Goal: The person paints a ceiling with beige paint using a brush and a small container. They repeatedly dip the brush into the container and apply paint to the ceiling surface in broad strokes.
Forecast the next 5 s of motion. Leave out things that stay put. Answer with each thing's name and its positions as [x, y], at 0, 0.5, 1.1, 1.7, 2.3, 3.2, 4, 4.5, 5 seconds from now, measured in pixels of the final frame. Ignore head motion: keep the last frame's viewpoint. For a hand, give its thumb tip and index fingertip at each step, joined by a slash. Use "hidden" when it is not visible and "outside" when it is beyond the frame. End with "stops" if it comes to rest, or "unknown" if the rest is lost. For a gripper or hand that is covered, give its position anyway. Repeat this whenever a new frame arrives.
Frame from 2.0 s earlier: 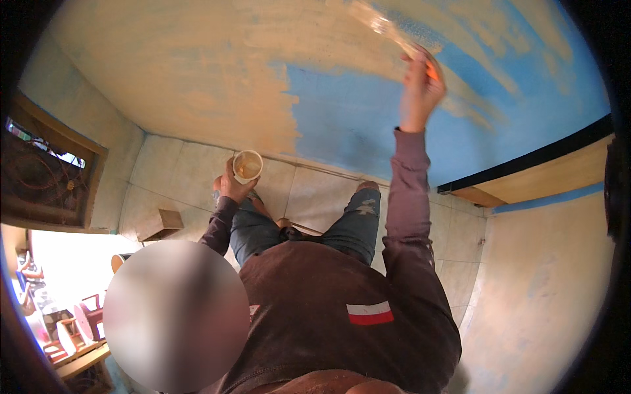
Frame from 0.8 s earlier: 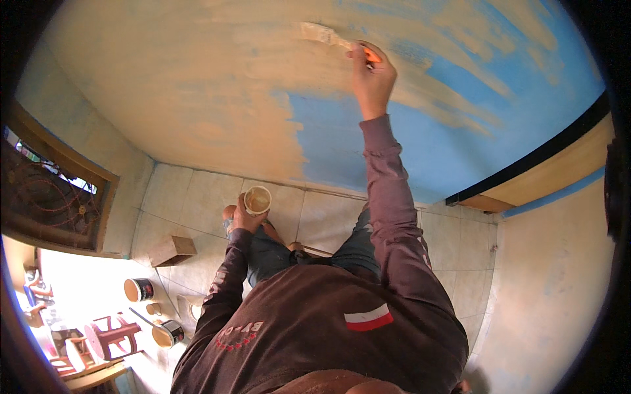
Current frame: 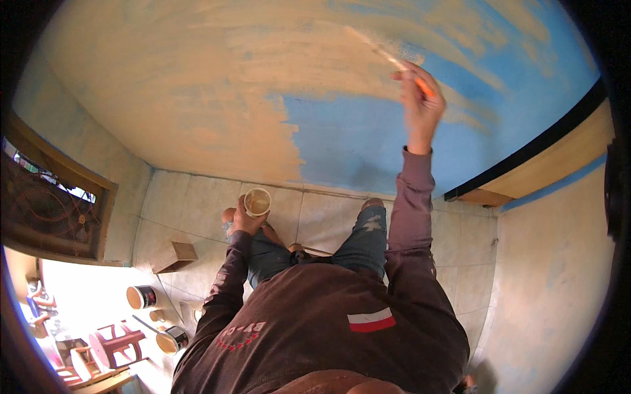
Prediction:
paintbrush with orange-tipped handle: [394, 61] [343, 37] [367, 56] [410, 68] [348, 35] [428, 79] [442, 83] [464, 100] [416, 68]
right hand: [405, 73]/[404, 62] [355, 47]/[353, 41] [374, 64]/[373, 54] [419, 78]/[421, 71] [360, 44]/[363, 36] [442, 91]/[442, 84] [454, 96]/[455, 89] [471, 120]/[473, 110] [430, 87]/[428, 73]

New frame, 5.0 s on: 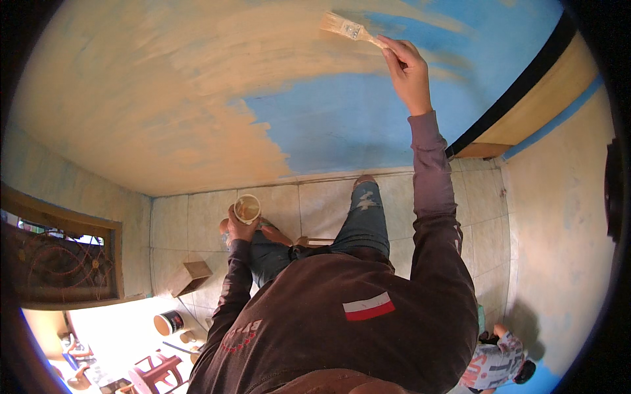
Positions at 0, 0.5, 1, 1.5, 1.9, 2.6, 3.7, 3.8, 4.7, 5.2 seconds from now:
paintbrush with orange-tipped handle: [366, 36] [437, 47] [345, 30] [420, 45] [467, 59] [309, 4] [438, 71] [439, 77] [282, 182] [287, 185]
small plastic cup of beige paint: [246, 209] [247, 209] [246, 208] [247, 210] [248, 210] [247, 209] [249, 209] [250, 209] [280, 196] [283, 196]
left hand: [258, 217]/[233, 204] [259, 217]/[233, 203] [258, 216]/[232, 203] [259, 217]/[234, 204] [259, 218]/[234, 204] [259, 216]/[233, 206] [261, 217]/[236, 205] [261, 217]/[236, 204] [288, 214]/[266, 178] [290, 214]/[270, 178]
right hand: [385, 52]/[379, 38] [452, 60]/[452, 52] [363, 40]/[361, 29] [434, 57]/[434, 49] [475, 75]/[477, 67] [330, 10]/[328, 2] [445, 87]/[448, 81] [444, 92]/[447, 87] [288, 188]/[283, 185] [291, 191]/[291, 189]

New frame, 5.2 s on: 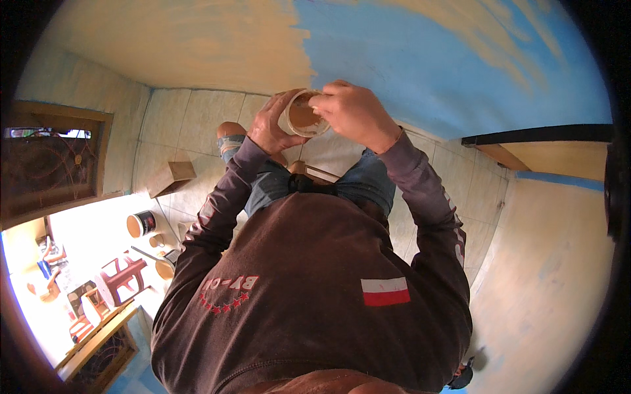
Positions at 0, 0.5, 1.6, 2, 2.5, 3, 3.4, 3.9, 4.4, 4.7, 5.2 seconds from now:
paintbrush with orange-tipped handle: [317, 103] [311, 112] [381, 28] outside outside hidden hidden hidden hidden hidden outside
small plastic cup of beige paint: [305, 114] [301, 113] [320, 22] outside outside [295, 59] [284, 104] [283, 108] [287, 109] [286, 113] [283, 113]
left hand: [307, 137]/[297, 89] [304, 137]/[294, 89] [348, 37]/outside outside outside [306, 76]/[285, 42] [294, 118]/[276, 91] [291, 123]/[270, 96] [294, 126]/[277, 98] [295, 128]/[276, 101] [293, 128]/[272, 102]
right hand: [320, 112]/[320, 109] [315, 118]/[315, 115] [420, 46]/[408, 45] outside [541, 19]/[542, 17] [563, 36]/[558, 28] unknown

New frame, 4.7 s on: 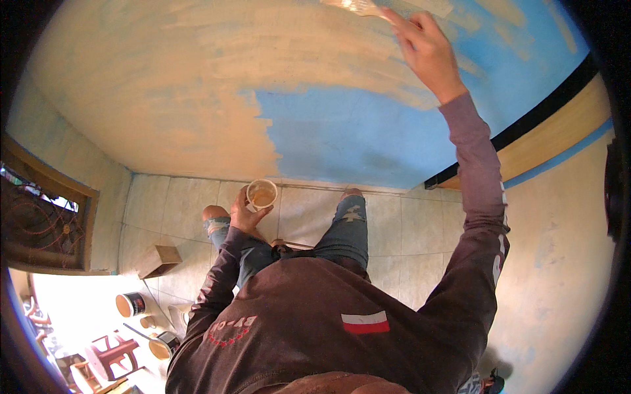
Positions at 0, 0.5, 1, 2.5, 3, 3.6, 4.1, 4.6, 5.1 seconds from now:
paintbrush with orange-tipped handle: [373, 10] [391, 17] [477, 61] [495, 67] [432, 17] [443, 8] outside outside [482, 7]
right hand: [399, 31]/[382, 9] [411, 33]/[398, 14] [487, 82]/[483, 63] [504, 91]/[503, 73] [449, 43]/[443, 21] [462, 29]/[454, 9] outside outside [500, 30]/[493, 9]

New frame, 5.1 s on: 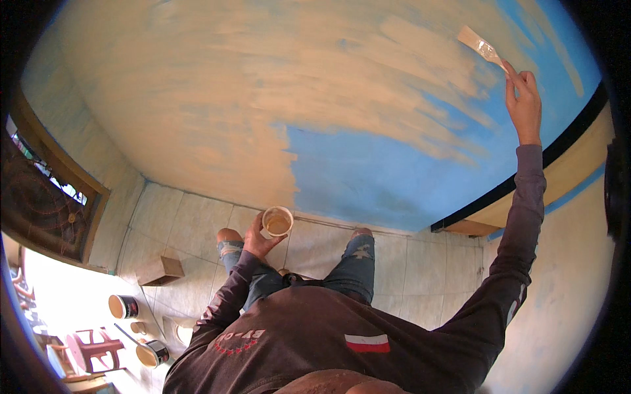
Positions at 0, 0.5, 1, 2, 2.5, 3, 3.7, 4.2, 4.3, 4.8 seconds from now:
paintbrush with orange-tipped handle: [493, 56] [493, 65] [424, 23] [520, 119] [436, 94] [369, 114] [369, 68] [448, 115] [464, 125] [473, 132]
small plastic cup of beige paint: [277, 222] [270, 224] [272, 222] [269, 222] [277, 216] [282, 208] stops
left hand: [285, 236]/[267, 211] [279, 237]/[260, 214] [281, 236]/[262, 211] [278, 235]/[260, 211] [286, 230]/[267, 203] [290, 225]/[271, 194] stops
right hand: [508, 77]/[503, 58] [505, 90]/[502, 72] [444, 39]/[435, 22] [526, 138]/[528, 125] [450, 120]/[442, 115] [389, 126]/[380, 131] [378, 79]/[382, 76] [453, 130]/[457, 129] [468, 140]/[470, 138] [467, 142]/[470, 142]

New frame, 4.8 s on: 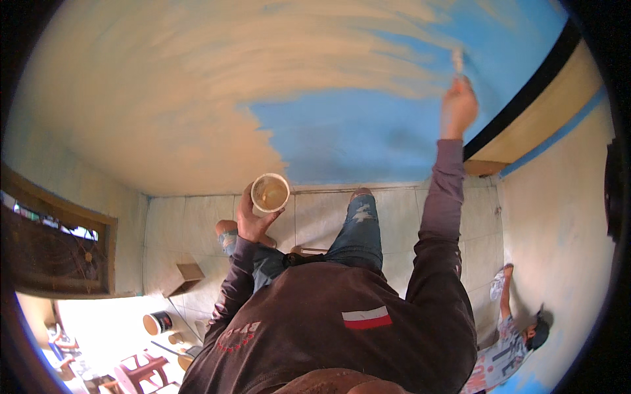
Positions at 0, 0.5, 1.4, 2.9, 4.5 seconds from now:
paintbrush with orange-tipped handle: [458, 67] [367, 53] [344, 203] [328, 197] [344, 15]
small plastic cup of beige paint: [269, 193] [268, 192] [300, 199] [308, 201] [262, 93]
left hand: [282, 209]/[257, 182] [280, 207]/[256, 180] [306, 219]/[291, 180] [312, 221]/[299, 181] [280, 95]/[242, 73]
right hand: [454, 79]/[457, 78] [367, 66]/[373, 68] [355, 208]/[353, 198] [328, 198]/[330, 192] [356, 24]/[359, 17]

